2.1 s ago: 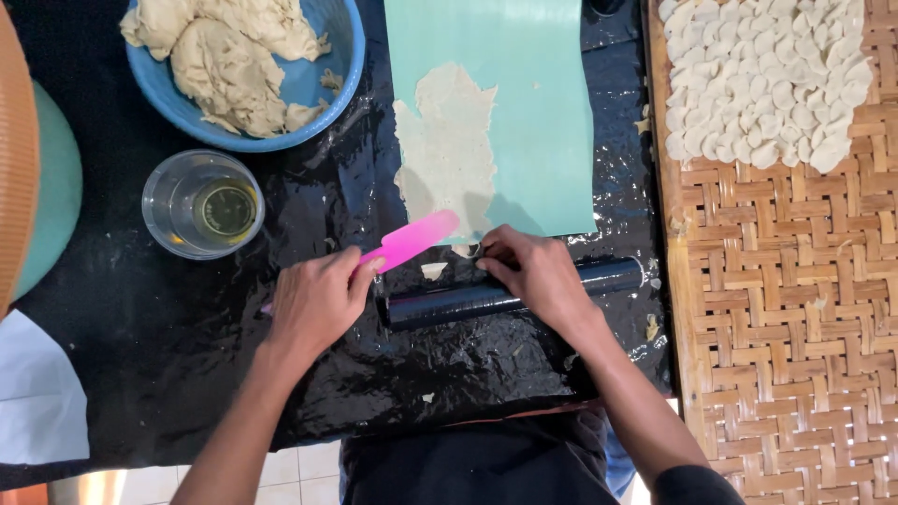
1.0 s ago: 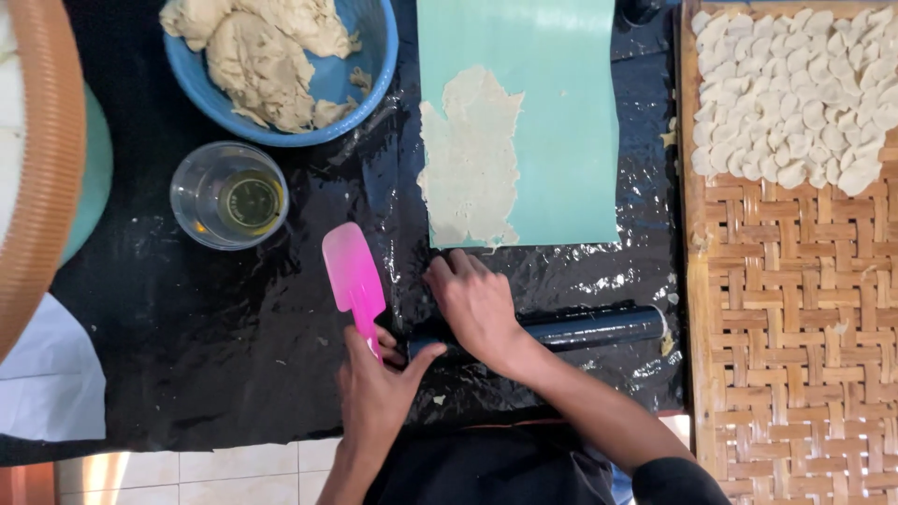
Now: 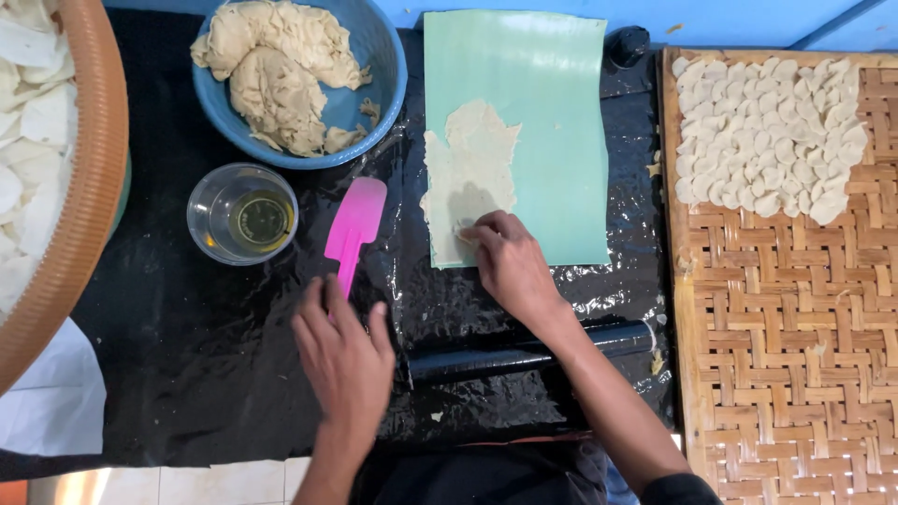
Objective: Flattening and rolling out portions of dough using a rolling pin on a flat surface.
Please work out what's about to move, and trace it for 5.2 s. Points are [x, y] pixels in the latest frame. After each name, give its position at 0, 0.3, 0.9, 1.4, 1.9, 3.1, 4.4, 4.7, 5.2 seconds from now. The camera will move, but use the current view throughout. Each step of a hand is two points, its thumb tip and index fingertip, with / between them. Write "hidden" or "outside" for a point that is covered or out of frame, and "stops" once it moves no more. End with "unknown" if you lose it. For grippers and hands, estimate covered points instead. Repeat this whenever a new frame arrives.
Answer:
black rolling pin: [530, 355] [534, 359] [484, 240] [486, 211] [483, 254] [488, 235] [497, 303] [496, 317] [510, 317]
left hand: [378, 307]/[330, 280] [495, 381]/[506, 339] [460, 263]/[456, 221] [463, 186]/[445, 143] [465, 286]/[443, 228] [457, 247]/[435, 194] [455, 353]/[444, 310] [445, 349]/[431, 319] [342, 288]/[327, 274]
right hand: [483, 247]/[468, 233] [513, 254]/[494, 228] [530, 232]/[541, 208] [540, 158]/[552, 117] [541, 256]/[563, 209] [533, 214]/[546, 174] [545, 346]/[563, 306] [538, 338]/[549, 313] [526, 280]/[529, 266]

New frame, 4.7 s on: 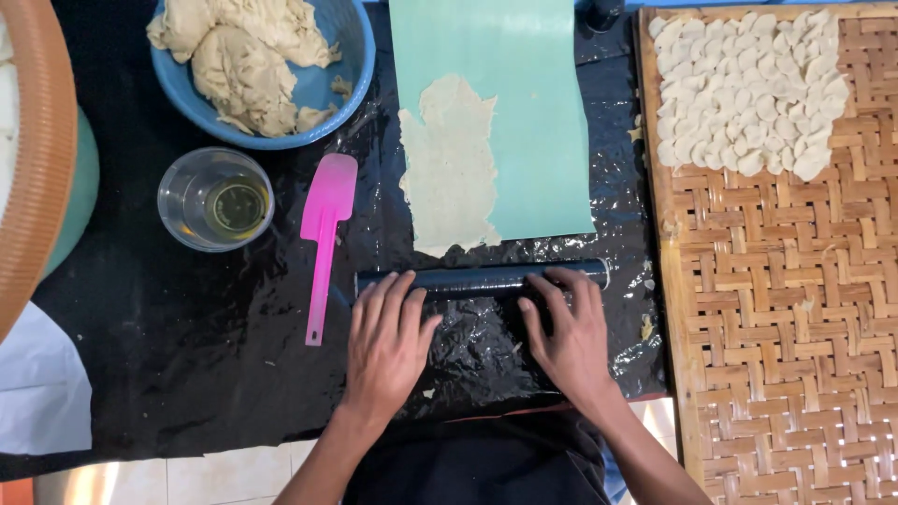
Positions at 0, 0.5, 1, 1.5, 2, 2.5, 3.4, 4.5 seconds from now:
pink spatula: [326, 245] [322, 241] [401, 255] [419, 251] [418, 255] [417, 250] [413, 250] [367, 253]
left hand: [433, 318]/[417, 289] [326, 263]/[310, 251] [416, 255]/[408, 252] [429, 254]/[416, 254] [423, 251]/[414, 252] [427, 251]/[417, 252] [423, 248]/[411, 251] [391, 254]/[372, 255]
right hand: [526, 301]/[535, 275] [511, 244]/[514, 231] [519, 258]/[517, 234] [530, 265]/[521, 231] [533, 258]/[529, 218] [532, 259]/[531, 217] [533, 258]/[527, 215] [530, 266]/[528, 220]

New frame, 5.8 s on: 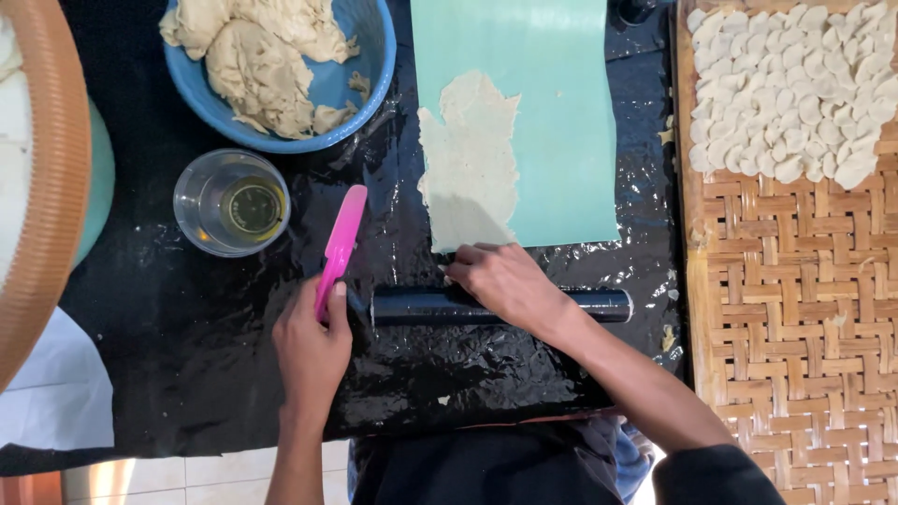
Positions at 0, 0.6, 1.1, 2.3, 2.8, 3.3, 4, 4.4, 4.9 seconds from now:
black rolling pin: [501, 306] [501, 306] [489, 327] [495, 206] [496, 224] [503, 255] [478, 283] [485, 303] [487, 287]
left hand: [339, 286]/[332, 281] [353, 288]/[327, 260] [468, 346]/[474, 301] [489, 176]/[464, 127] [487, 237]/[462, 174] [468, 310]/[475, 264] [463, 308]/[465, 268] [463, 325]/[464, 287] [469, 308]/[473, 269]
right hand: [464, 276]/[451, 272] [514, 229]/[515, 219] [524, 231]/[514, 214] [560, 138]/[581, 93] [567, 194]/[597, 146] [566, 283]/[595, 241] [556, 270]/[556, 248] [518, 249]/[523, 234] [534, 241]/[528, 233]

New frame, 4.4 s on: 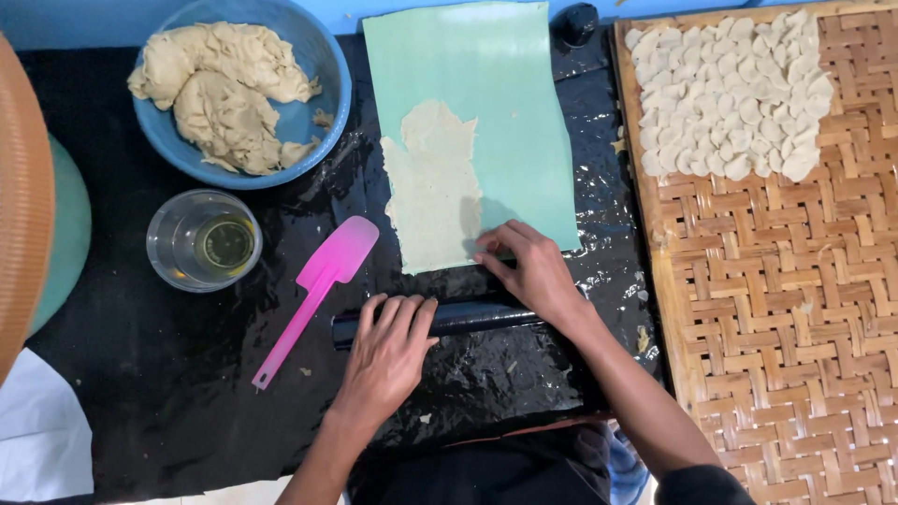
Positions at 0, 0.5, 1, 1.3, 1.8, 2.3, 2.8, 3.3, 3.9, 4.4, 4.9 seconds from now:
pink spatula: [313, 299] [313, 299] [313, 299] [313, 299] [313, 299] [313, 299] [313, 299] [313, 299] [305, 307] [231, 264] [237, 167]
black rolling pin: [459, 317] [458, 297] [467, 261] [460, 233] [461, 258] [464, 268] [466, 210] [473, 215] [468, 226] [483, 227] [489, 224]
left hand: [433, 337]/[430, 299] [436, 319]/[435, 280] [448, 284]/[434, 237] [448, 214]/[416, 167] [451, 265]/[417, 212] [430, 287]/[436, 247] [451, 205]/[421, 152] [460, 209]/[422, 157] [316, 328]/[297, 303] [238, 270]/[231, 264] [248, 149]/[238, 144]
right hand: [480, 258]/[483, 244] [491, 248]/[486, 242] [509, 239]/[511, 197] [498, 182]/[509, 140] [509, 236]/[530, 186] [529, 262]/[547, 217] [501, 172]/[520, 129] [506, 181]/[531, 135] [467, 211]/[484, 172] [469, 198]/[492, 162] [337, 126]/[343, 99]

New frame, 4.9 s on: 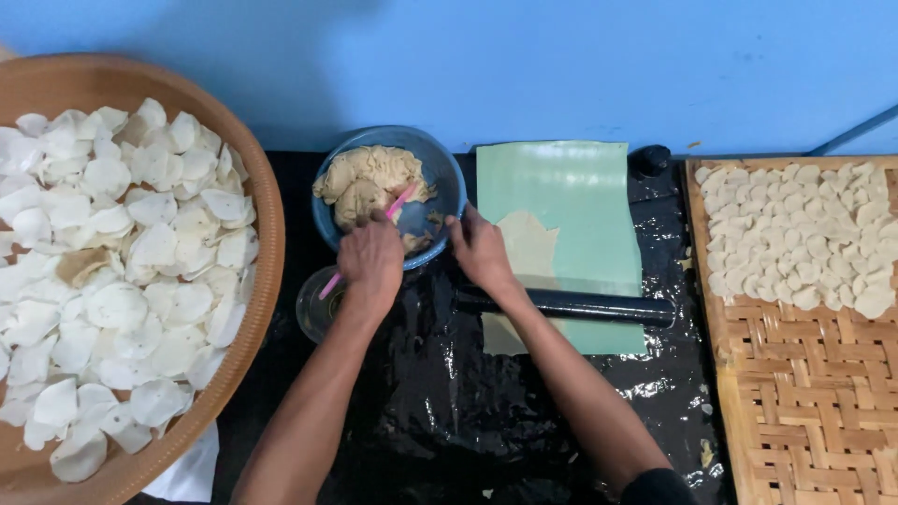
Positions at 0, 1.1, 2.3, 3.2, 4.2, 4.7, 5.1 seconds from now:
pink spatula: [370, 238] [402, 234] [369, 243] stops
black rolling pin: [565, 304] [565, 304] [556, 268] [557, 311] [546, 337] [547, 318] [548, 298]
small dough lump: hidden [448, 189] [559, 320] [562, 334] stops
left hand: [381, 226]/[375, 222] [411, 220]/[403, 230] [503, 302]/[501, 264] [515, 340]/[511, 302] [503, 356]/[535, 323] [543, 308]/[513, 266] [546, 282]/[529, 245]
right hand: [451, 216]/[458, 197] [441, 229]/[458, 210] [567, 328]/[568, 309] [581, 367]/[564, 330] [592, 331]/[614, 290] [593, 294]/[612, 260] [601, 251]/[628, 225]

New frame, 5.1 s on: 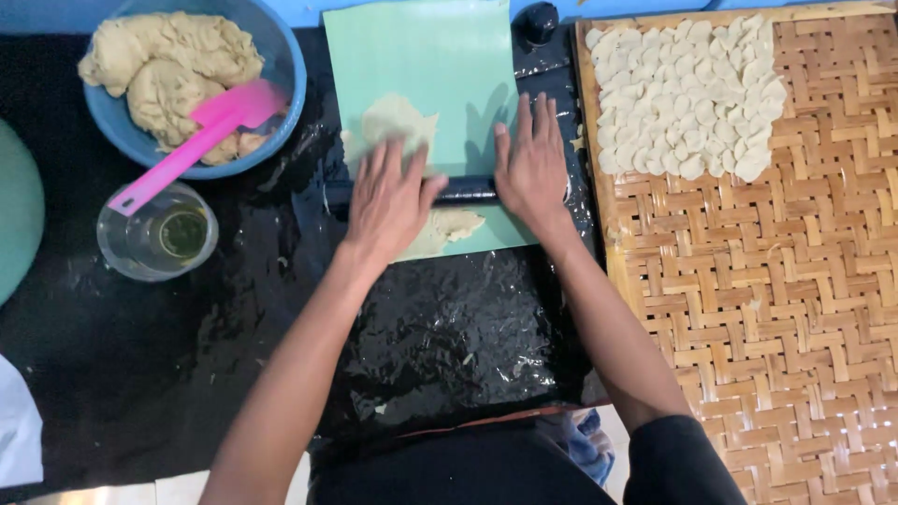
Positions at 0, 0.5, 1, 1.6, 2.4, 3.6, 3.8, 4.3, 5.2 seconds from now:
black rolling pin: [448, 191] [447, 239] [442, 231] [444, 184] [446, 219] [439, 190] [434, 200] [449, 236] [465, 316]
left hand: [440, 171]/[417, 129] [444, 263]/[432, 222] [446, 227]/[413, 182] [439, 119]/[403, 75] [443, 235]/[425, 185] [446, 209]/[425, 159] [454, 219]/[411, 159] [460, 295]/[434, 241] [433, 330]/[436, 299]
right hand: [498, 130]/[527, 97] [493, 203]/[512, 166] [487, 192]/[502, 146] [498, 86]/[524, 51] [493, 184]/[505, 148] [482, 117]/[496, 95] [484, 151]/[501, 109] [506, 243]/[524, 198] [476, 247]/[473, 232]

